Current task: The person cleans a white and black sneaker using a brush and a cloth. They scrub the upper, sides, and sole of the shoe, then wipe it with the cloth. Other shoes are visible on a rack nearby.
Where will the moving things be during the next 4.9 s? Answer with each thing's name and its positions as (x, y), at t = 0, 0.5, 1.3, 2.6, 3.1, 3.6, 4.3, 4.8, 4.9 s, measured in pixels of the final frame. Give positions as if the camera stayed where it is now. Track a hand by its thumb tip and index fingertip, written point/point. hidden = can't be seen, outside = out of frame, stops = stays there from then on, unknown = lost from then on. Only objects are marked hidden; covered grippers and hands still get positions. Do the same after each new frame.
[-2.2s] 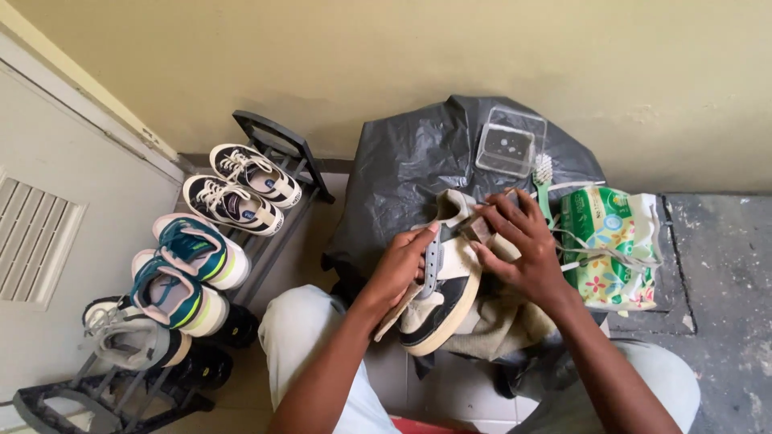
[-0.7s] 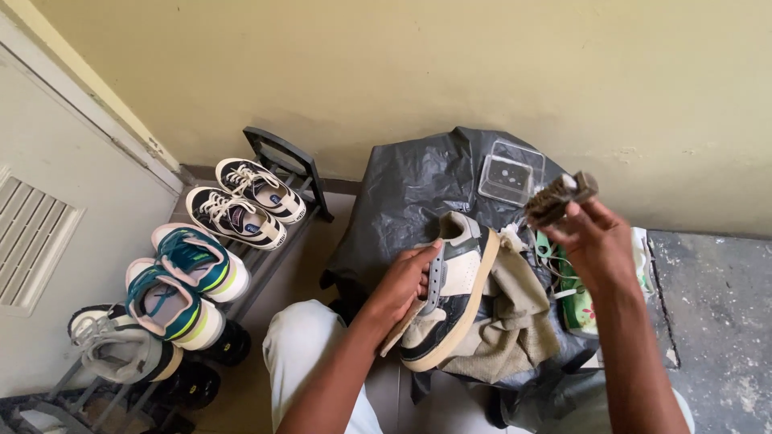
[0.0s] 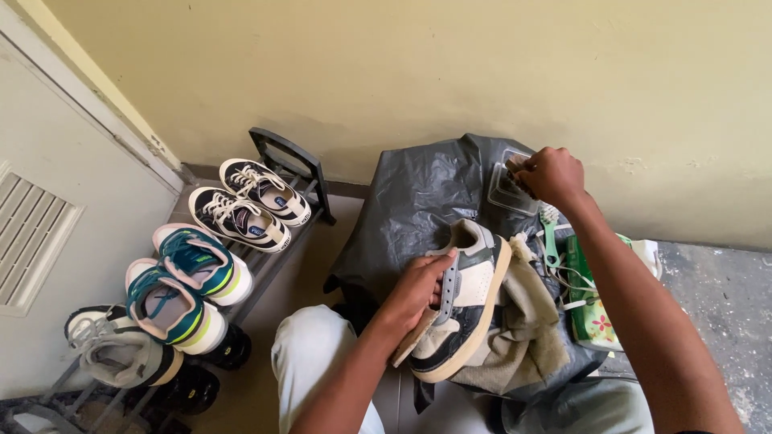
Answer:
brown wooden shoe brush: (521, 170) (524, 168) (491, 285) (479, 316) (491, 297) (515, 233) (492, 285) (501, 254) (503, 250)
right hand: (521, 176)/(527, 167) (520, 176)/(533, 171) (490, 301)/(484, 272) (494, 321)/(466, 298) (503, 304)/(486, 284) (525, 246)/(512, 220) (509, 311)/(483, 278) (506, 265)/(490, 247) (509, 264)/(494, 243)

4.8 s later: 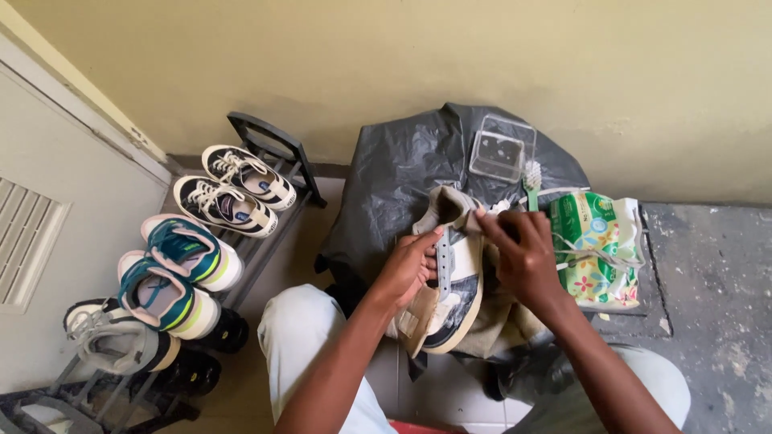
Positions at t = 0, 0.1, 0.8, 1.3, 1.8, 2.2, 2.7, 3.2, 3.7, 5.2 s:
white and black unlaced sneaker: (445, 272) (445, 271) (443, 271) (447, 273) (445, 274) (443, 273) (445, 273) (445, 272) (405, 254) (404, 246)
brown wooden shoe brush: (482, 224) (484, 220) (454, 261) (472, 232) (453, 228) (468, 213) (492, 201) (484, 252) (473, 202) (442, 206)
left hand: (440, 229)/(443, 242) (438, 229)/(442, 242) (419, 214)/(452, 239) (424, 213)/(453, 236) (412, 213)/(453, 230) (406, 212)/(455, 233) (409, 216)/(449, 233) (439, 241)/(453, 238) (379, 230)/(391, 228) (399, 215)/(404, 207)
right hand: (488, 236)/(471, 218) (491, 234)/(474, 214) (468, 268)/(443, 248) (481, 243)/(464, 224) (464, 239)/(445, 220) (477, 223)/(462, 206) (500, 212)/(484, 187) (500, 270)/(476, 245) (472, 204)/(477, 197) (543, 277)/(548, 276)

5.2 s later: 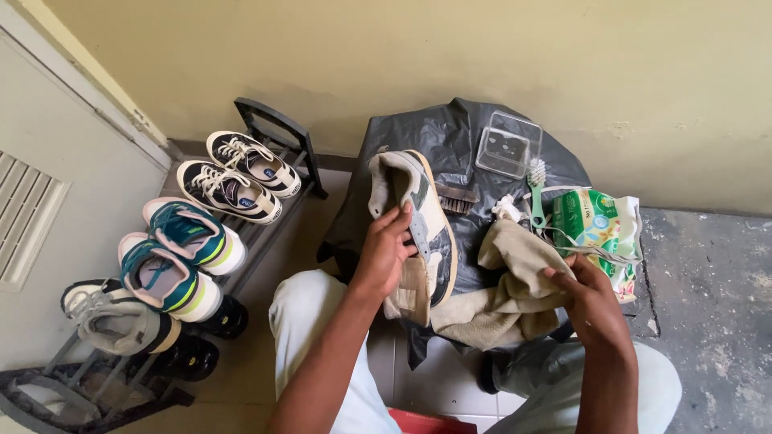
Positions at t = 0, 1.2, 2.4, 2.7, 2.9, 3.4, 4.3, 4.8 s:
brown wooden shoe brush: (455, 198) (458, 202) (453, 287) (425, 300) (451, 310) (519, 154) (521, 139) (418, 302)
left hand: (414, 204)/(416, 198) (388, 223)/(390, 220) (396, 299)/(392, 295) (395, 298)/(394, 292) (396, 297)/(395, 290) (399, 301)/(398, 294) stops
right hand: (547, 271)/(551, 270) (459, 212)/(472, 198) (464, 301)/(444, 275) (448, 321)/(426, 287) (472, 326)/(444, 294) (521, 168)/(520, 164) (532, 158)/(527, 137) (442, 322)/(417, 285)

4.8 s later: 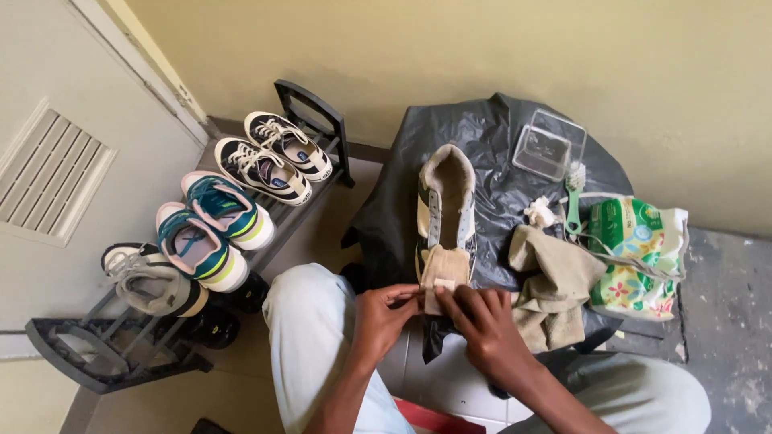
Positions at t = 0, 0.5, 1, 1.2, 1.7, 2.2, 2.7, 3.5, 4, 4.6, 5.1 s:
brown wooden shoe brush: (444, 300) (455, 304) (459, 306) (474, 265) (480, 266) (471, 267) (453, 297) (455, 295) (469, 287) (465, 275) (464, 244)
right hand: (462, 323)/(442, 283) (465, 332)/(452, 288) (465, 327)/(457, 288) (485, 283)/(470, 254) (484, 288)/(475, 256) (485, 294)/(468, 258) (465, 325)/(450, 286) (470, 315)/(457, 283) (483, 311)/(470, 275) (477, 293)/(469, 260) (475, 266)/(469, 236)

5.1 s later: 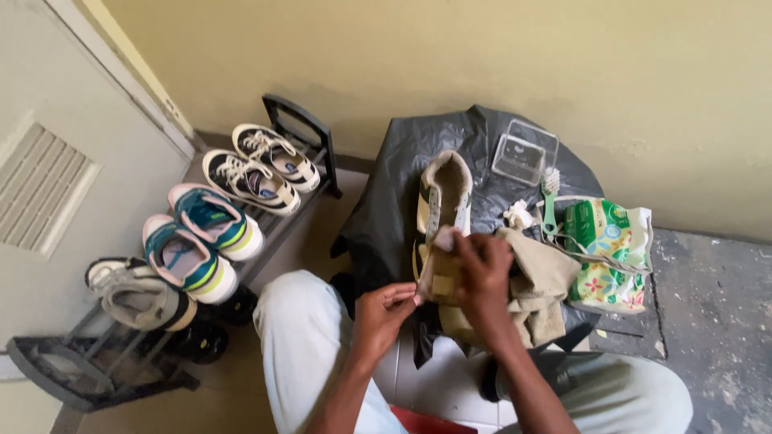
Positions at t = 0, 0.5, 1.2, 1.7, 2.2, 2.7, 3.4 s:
white and black unlaced sneaker: (444, 227) (443, 233) (431, 197) (433, 191) (427, 193) stops
brown wooden shoe brush: (451, 241) (458, 305) (519, 151) (503, 190) (433, 263) (439, 260) (474, 258)
left hand: (418, 303)/(418, 288) (427, 310)/(428, 294) (421, 265)/(417, 253) (424, 267)/(421, 252) (423, 270)/(420, 252) (424, 269)/(419, 255) (413, 268)/(410, 254)
right hand: (463, 261)/(456, 233) (477, 324)/(460, 287) (526, 152)/(527, 145) (511, 203)/(509, 178) (445, 274)/(426, 248) (453, 282)/(438, 249) (487, 282)/(474, 245)

